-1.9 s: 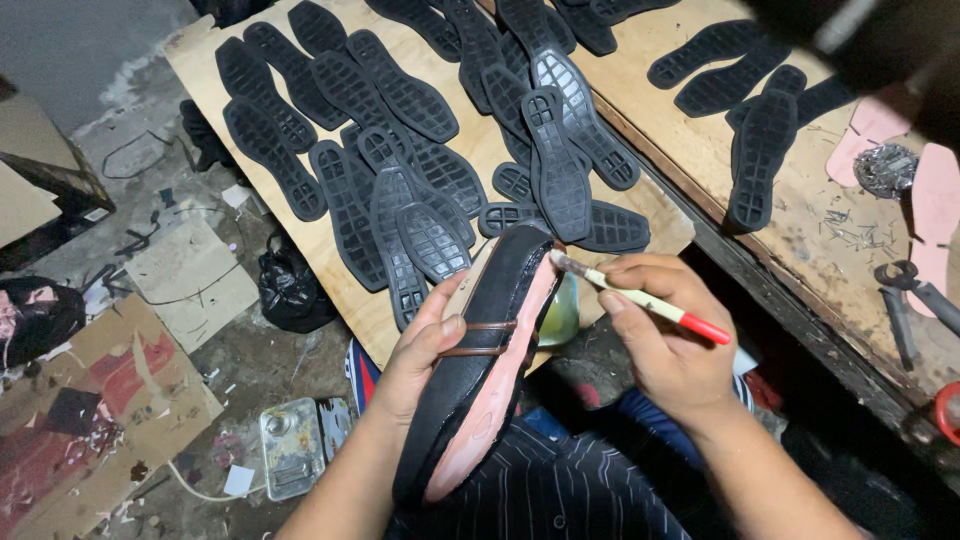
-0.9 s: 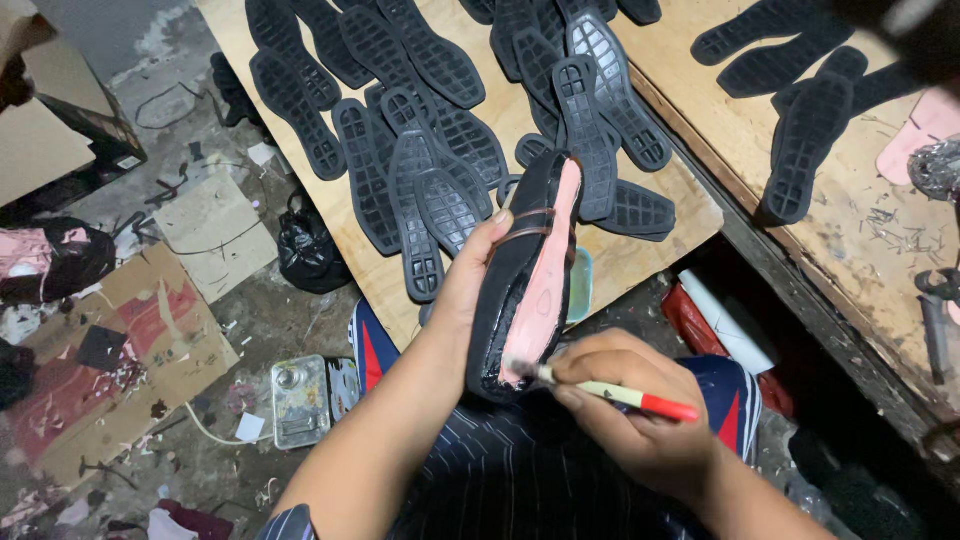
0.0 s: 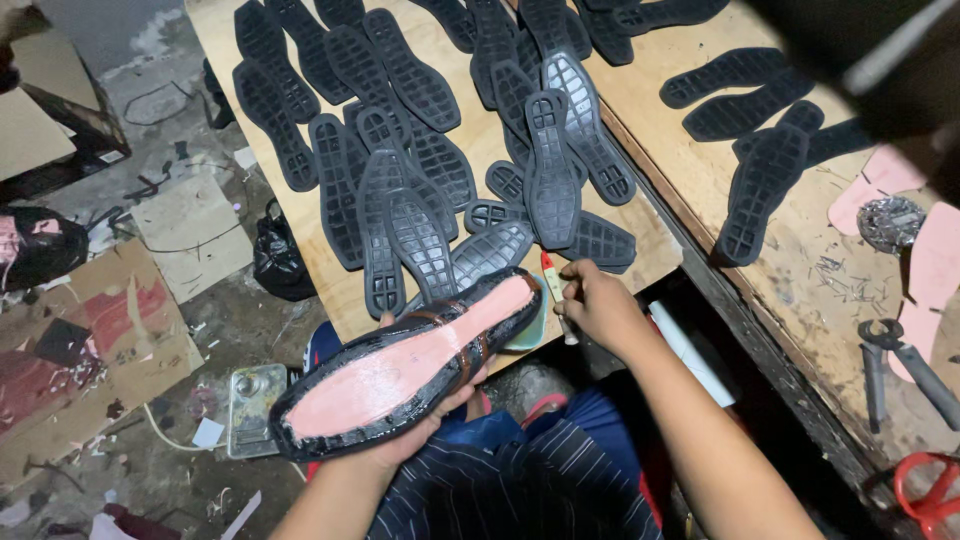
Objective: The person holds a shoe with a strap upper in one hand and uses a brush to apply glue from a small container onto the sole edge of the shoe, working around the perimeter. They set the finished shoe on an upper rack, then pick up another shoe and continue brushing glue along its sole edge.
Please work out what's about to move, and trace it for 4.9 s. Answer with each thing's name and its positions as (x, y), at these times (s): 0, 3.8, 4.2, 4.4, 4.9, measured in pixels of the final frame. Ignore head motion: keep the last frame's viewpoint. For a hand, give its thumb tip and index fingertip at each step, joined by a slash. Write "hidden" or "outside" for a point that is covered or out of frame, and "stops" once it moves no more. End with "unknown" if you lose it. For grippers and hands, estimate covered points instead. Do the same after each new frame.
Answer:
left hand: (377, 325)/(446, 324) (475, 117)/(484, 60) (432, 177)/(436, 128) (348, 208)/(314, 155) (276, 358)/(274, 377)

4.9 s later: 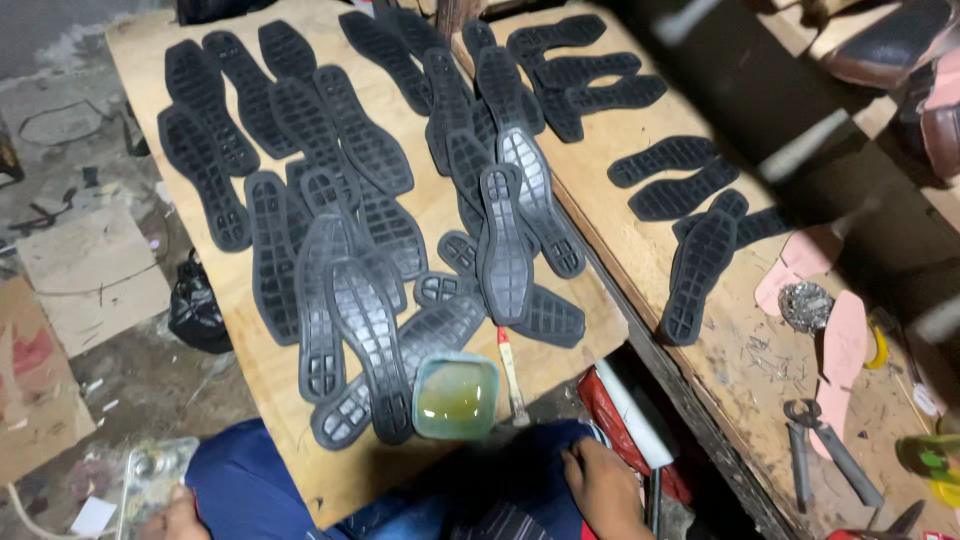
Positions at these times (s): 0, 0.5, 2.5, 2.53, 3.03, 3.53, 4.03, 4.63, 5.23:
black loafer with brown strap on a wooden last: hidden hidden hidden hidden hidden hidden outside outside (307, 530)
left hand: (185, 457)/(181, 476) (211, 452)/(159, 442) unknown
right hand: (564, 451)/(579, 453) (565, 431)/(582, 431) unknown

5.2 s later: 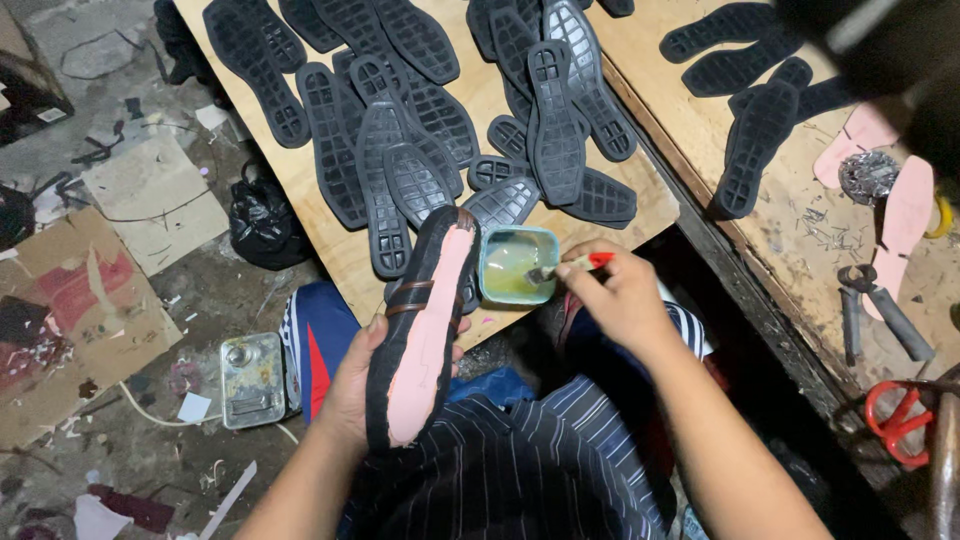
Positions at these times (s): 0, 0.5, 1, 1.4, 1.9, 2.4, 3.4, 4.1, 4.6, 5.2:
black loafer with brown strap on a wooden last: (423, 327) (435, 314) (413, 307) (393, 312) (455, 315) (479, 299) (476, 298) (477, 296) stops
glue brush with red-tipped cream handle: (571, 267) (558, 253) (574, 299) (712, 215) (646, 264) (665, 281) (645, 285) (661, 293) (631, 297) (626, 293)
left hand: (374, 320)/(441, 305) (396, 300)/(447, 297) (362, 295)/(438, 282) (333, 302)/(420, 286) (414, 326)/(441, 265) (458, 335)/(453, 248) (459, 336)/(444, 248) (461, 334)/(446, 247) (458, 334)/(441, 245) (464, 336)/(437, 245)
right hand: (567, 271)/(575, 259) (553, 257)/(558, 244) (585, 276)/(582, 282) (758, 201)/(719, 209) (647, 268)/(641, 246) (638, 286)/(651, 258) (618, 297)/(626, 266) (633, 304)/(642, 278) (608, 310)/(609, 286) (607, 304)/(609, 282)

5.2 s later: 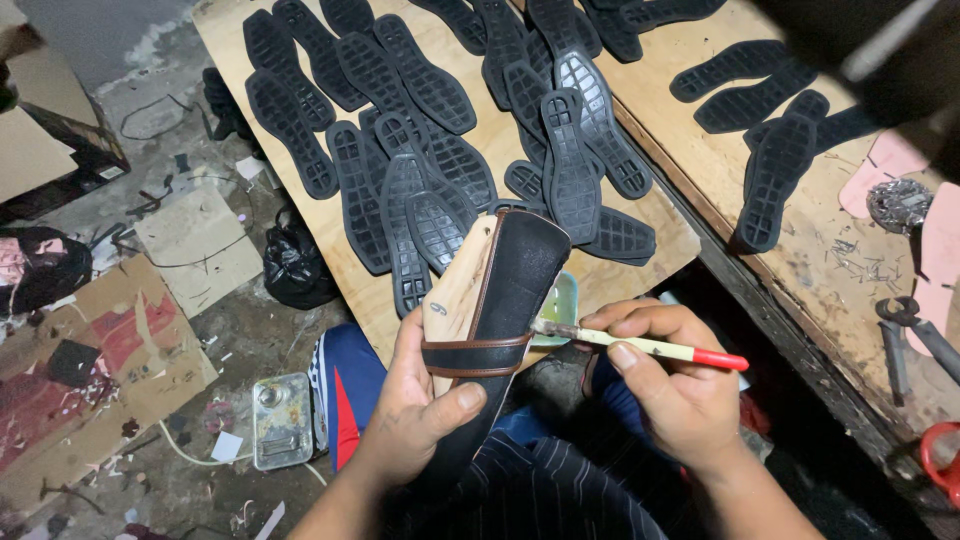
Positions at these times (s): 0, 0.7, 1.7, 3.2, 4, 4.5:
black loafer with brown strap on a wooden last: (489, 342) (483, 337) (488, 329) (487, 331) (476, 316) (480, 321)
glue brush with red-tipped cream handle: (639, 345) (615, 390) (622, 372) (606, 383) (606, 394) (617, 426)
left hand: (479, 389)/(453, 296) (471, 360)/(468, 295) (482, 352)/(481, 299) (491, 348)/(481, 296) (493, 344)/(469, 286) (478, 341)/(469, 290)
right hand: (622, 354)/(622, 332) (596, 390)/(603, 366) (598, 378)/(604, 355) (576, 380)/(591, 358) (577, 387)/(592, 363) (597, 415)/(600, 396)

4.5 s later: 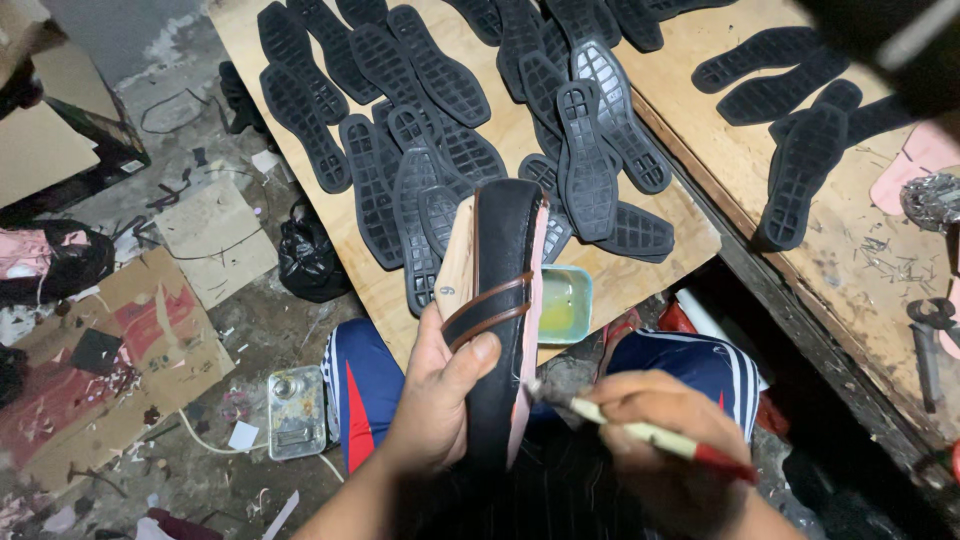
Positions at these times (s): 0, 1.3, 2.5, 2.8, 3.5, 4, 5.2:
black loafer with brown strap on a wooden last: (495, 318) (505, 330) (498, 316) (483, 320) (451, 325) (504, 318) (515, 311)
glue brush with red-tipped cream handle: (639, 430) (645, 397) (622, 411) (658, 360) (616, 299) (673, 324) (664, 368)
left hand: (493, 340)/(483, 286) (469, 337)/(498, 277) (494, 337)/(473, 261) (468, 334)/(460, 269) (421, 328)/(438, 280) (468, 330)/(487, 262) (506, 345)/(484, 246)
right hand: (617, 418)/(622, 399) (616, 400)/(626, 374) (592, 410)/(597, 388) (618, 362)/(622, 345) (598, 310)/(606, 291) (684, 324)/(671, 305) (649, 371)/(646, 348)

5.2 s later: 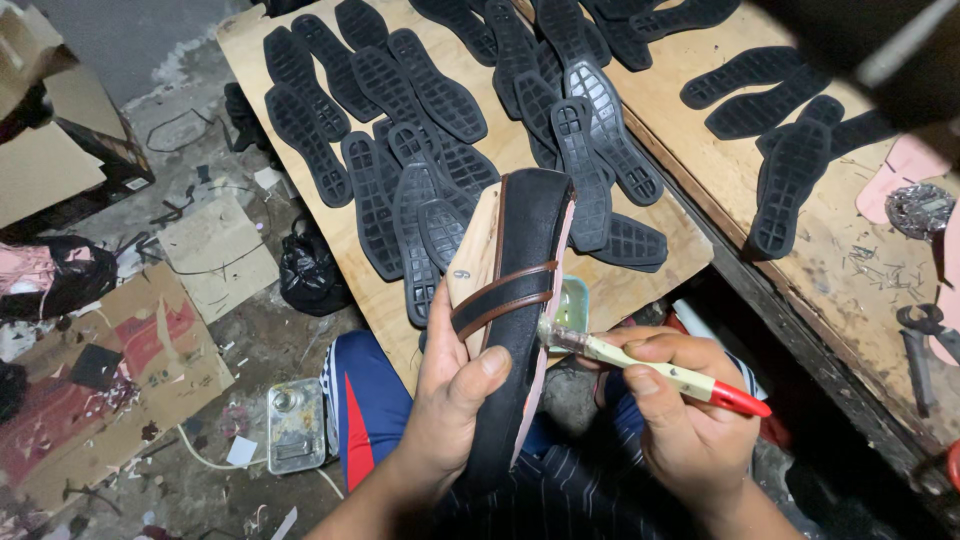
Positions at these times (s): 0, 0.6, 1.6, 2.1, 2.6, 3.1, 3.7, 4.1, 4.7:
black loafer with brown strap on a wooden last: (511, 318) (495, 321) (506, 330) (495, 333) (496, 330) (491, 325) (484, 320) (480, 316) (476, 311)
glue brush with red-tipped cream handle: (654, 372) (606, 457) (635, 395) (622, 428) (653, 413) (630, 416) (643, 445) (621, 438) (618, 438)
left hand: (502, 350)/(481, 257) (484, 331)/(477, 260) (494, 334)/(491, 255) (486, 316)/(484, 261) (490, 323)/(482, 258) (492, 314)/(473, 252) (483, 300)/(479, 267) (479, 287)/(474, 254) (473, 280)/(468, 258)
right hand: (640, 375)/(637, 353) (623, 446)/(607, 431) (619, 404)/(623, 375) (601, 439)/(604, 410) (599, 409)/(609, 380) (578, 409)/(583, 381) (584, 432)/(593, 404) (567, 426)/(576, 399) (564, 427)/(574, 399)

